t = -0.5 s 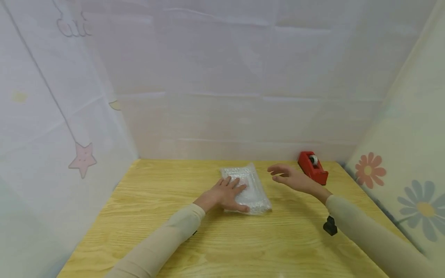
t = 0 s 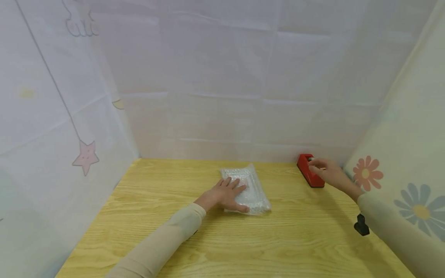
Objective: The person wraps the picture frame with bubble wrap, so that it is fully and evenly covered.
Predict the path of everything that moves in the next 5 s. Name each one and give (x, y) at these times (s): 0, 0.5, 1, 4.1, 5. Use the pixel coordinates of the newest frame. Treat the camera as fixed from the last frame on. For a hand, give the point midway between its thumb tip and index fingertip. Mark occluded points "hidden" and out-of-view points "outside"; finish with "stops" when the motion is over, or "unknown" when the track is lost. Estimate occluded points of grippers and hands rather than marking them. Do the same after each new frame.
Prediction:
strip of clear tape: hidden (318, 168) (318, 169) (322, 177) (321, 179)
right hand: (303, 166) (315, 171) (315, 174) (319, 181) (314, 181)

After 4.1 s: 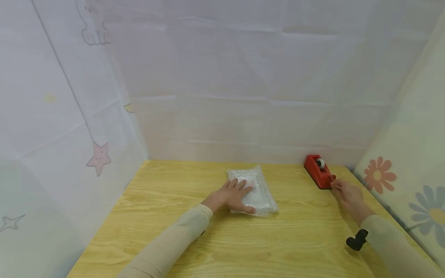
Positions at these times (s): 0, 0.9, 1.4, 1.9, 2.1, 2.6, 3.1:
strip of clear tape: (330, 178) (330, 181) (329, 184) (330, 186) (331, 186) (334, 190) (308, 176)
left hand: (248, 198) (248, 198) (248, 197) (248, 200) (248, 201) (248, 203) (257, 205)
right hand: (327, 182) (322, 183) (325, 183) (327, 185) (330, 187) (327, 187) (302, 178)

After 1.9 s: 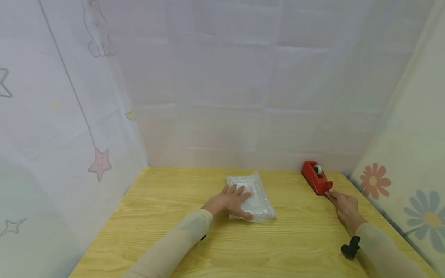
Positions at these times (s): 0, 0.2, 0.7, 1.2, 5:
strip of clear tape: (327, 191) (328, 191) (331, 194) (305, 181) (256, 185)
left hand: (246, 205) (246, 206) (247, 208) (255, 210) unknown
right hand: (324, 190) (326, 192) (324, 191) (299, 183) (251, 186)

